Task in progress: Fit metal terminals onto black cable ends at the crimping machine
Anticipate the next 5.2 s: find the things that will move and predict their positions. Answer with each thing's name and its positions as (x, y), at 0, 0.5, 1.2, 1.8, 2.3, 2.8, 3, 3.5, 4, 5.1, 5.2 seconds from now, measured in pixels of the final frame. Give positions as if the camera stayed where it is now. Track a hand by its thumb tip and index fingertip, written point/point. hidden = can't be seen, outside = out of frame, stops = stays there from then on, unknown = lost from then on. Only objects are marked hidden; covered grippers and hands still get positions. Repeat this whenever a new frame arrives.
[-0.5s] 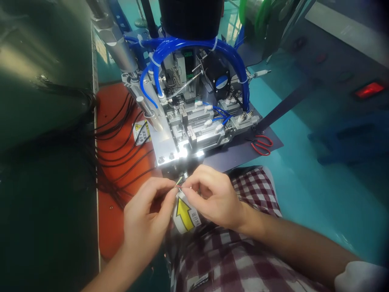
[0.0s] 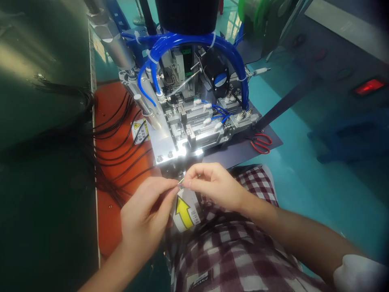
black cable with thin coloured wire ends: (181, 183) (177, 185) (175, 187) (166, 185) (171, 184) (176, 186) (176, 187) (176, 187) (173, 188) stops
left hand: (173, 192)/(178, 189) (173, 187)/(173, 193) (169, 186)/(168, 194) (163, 180)/(163, 184) (169, 186)/(166, 191) (175, 188)/(171, 194) (177, 189)/(173, 190) (173, 191)/(172, 188) (173, 190)/(168, 188) (170, 192)/(166, 189) (170, 192)/(166, 189)
right hand: (182, 187)/(188, 189) (177, 189)/(185, 193) (174, 191)/(183, 196) (170, 192)/(170, 201) (174, 189)/(175, 200) (182, 187)/(183, 188) (182, 185)/(183, 190) (182, 187)/(181, 187) (175, 191)/(179, 191) (178, 191)/(181, 197) (180, 191)/(182, 199)

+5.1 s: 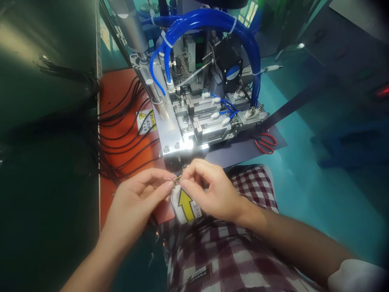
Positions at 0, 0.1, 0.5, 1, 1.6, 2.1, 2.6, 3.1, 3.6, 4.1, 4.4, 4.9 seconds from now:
left hand: (175, 183)/(170, 180) (175, 183)/(169, 180) (180, 187)/(176, 185) (178, 187)/(176, 184) (172, 179)/(168, 189) (172, 179)/(167, 189) (174, 183)/(171, 187) (173, 180)/(170, 186) (171, 180)/(169, 184) (172, 181)/(170, 186) stops
right hand: (183, 182)/(186, 188) (185, 183)/(187, 191) (186, 179)/(190, 187) (184, 183)/(189, 188) (182, 179)/(183, 182) (177, 181)/(179, 186) (180, 178)/(182, 184) (180, 180)/(181, 182) (178, 184)/(179, 189) (184, 181)/(182, 182) (179, 181)/(178, 184) (181, 182)/(183, 190)

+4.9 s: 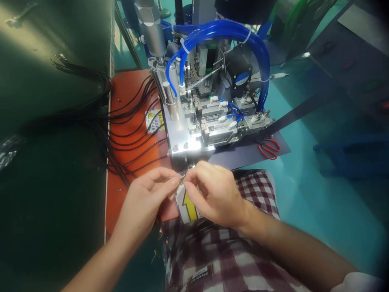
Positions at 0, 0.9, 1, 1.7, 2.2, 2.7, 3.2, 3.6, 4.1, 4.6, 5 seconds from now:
left hand: (180, 177)/(178, 183) (181, 177)/(177, 183) (180, 177)/(178, 182) (175, 176)/(178, 176) (180, 182)/(174, 179) (178, 177)/(172, 177) (181, 183)/(177, 184) (183, 184)/(177, 184) (175, 180)/(169, 181) (174, 176)/(170, 173) (180, 178)/(171, 176)
right hand: (188, 180)/(190, 189) (184, 178)/(188, 184) (183, 177)/(188, 184) (180, 180)/(183, 184) (182, 181)/(189, 185) (179, 184)/(182, 188) (192, 176)/(196, 189) (194, 178)/(195, 185) (180, 181)/(186, 186) (180, 181)/(180, 191) (182, 180)/(184, 184)

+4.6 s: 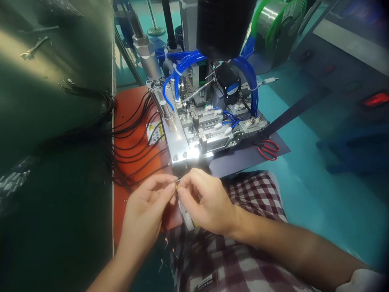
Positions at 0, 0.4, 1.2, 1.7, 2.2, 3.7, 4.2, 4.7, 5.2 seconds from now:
black cable with thin coloured wire ends: (177, 183) (180, 184) (180, 184) (180, 186) (180, 185) (197, 176) (196, 174) (196, 174) (193, 178)
left hand: (176, 185)/(172, 182) (182, 186)/(173, 185) (177, 186)/(172, 187) (179, 186)/(176, 190) (179, 183)/(176, 190) (188, 184)/(195, 181) (183, 184)/(192, 178) (184, 183)/(192, 177) (187, 184)/(188, 182)
right hand: (182, 189)/(182, 199) (184, 188)/(186, 191) (186, 186)/(187, 191) (185, 187)/(186, 192) (182, 184)/(183, 189) (200, 172)/(207, 179) (198, 172)/(203, 177) (199, 172)/(203, 178) (196, 177)/(199, 180)

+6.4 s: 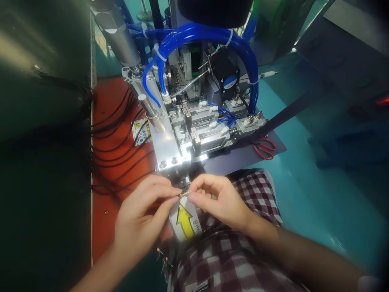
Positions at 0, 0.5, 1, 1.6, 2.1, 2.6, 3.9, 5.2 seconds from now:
black cable with thin coloured wire ends: (184, 194) (182, 194) (178, 191) (182, 188) (182, 188) (180, 187) (186, 192) (187, 182)
left hand: (171, 195)/(180, 197) (178, 198)/(178, 201) (178, 194)/(175, 197) (179, 192)/(179, 195) (179, 193)/(179, 195) (178, 191)/(177, 193) (179, 195)/(182, 195) (177, 191)/(183, 187)
right hand: (184, 199)/(191, 199) (187, 197)/(194, 208) (181, 195)/(187, 206) (181, 192)/(183, 187) (183, 190)/(185, 190) (182, 191)/(183, 193) (190, 188)/(192, 194) (192, 182)/(194, 186)

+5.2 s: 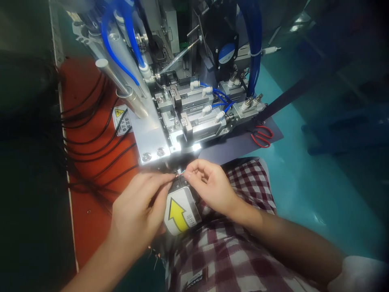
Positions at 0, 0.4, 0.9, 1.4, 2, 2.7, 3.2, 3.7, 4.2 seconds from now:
black cable with thin coloured wire ends: (179, 175) (179, 181) (177, 185) (176, 185) (175, 190) (171, 192) (160, 183) (168, 177) (178, 172)
left hand: (167, 186)/(174, 181) (165, 191)/(173, 186) (163, 190)/(170, 190) (160, 191)/(169, 191) (159, 193)/(170, 194) (155, 194)/(162, 195) (155, 189)/(159, 186) (167, 182)/(165, 185) (177, 173)/(175, 178)
right hand: (184, 175)/(186, 179) (187, 180)/(189, 182) (189, 180)/(189, 186) (189, 180)/(188, 187) (183, 190)/(185, 193) (176, 195)/(178, 195) (157, 193)/(171, 193) (174, 184)/(177, 193) (180, 178)/(183, 187)

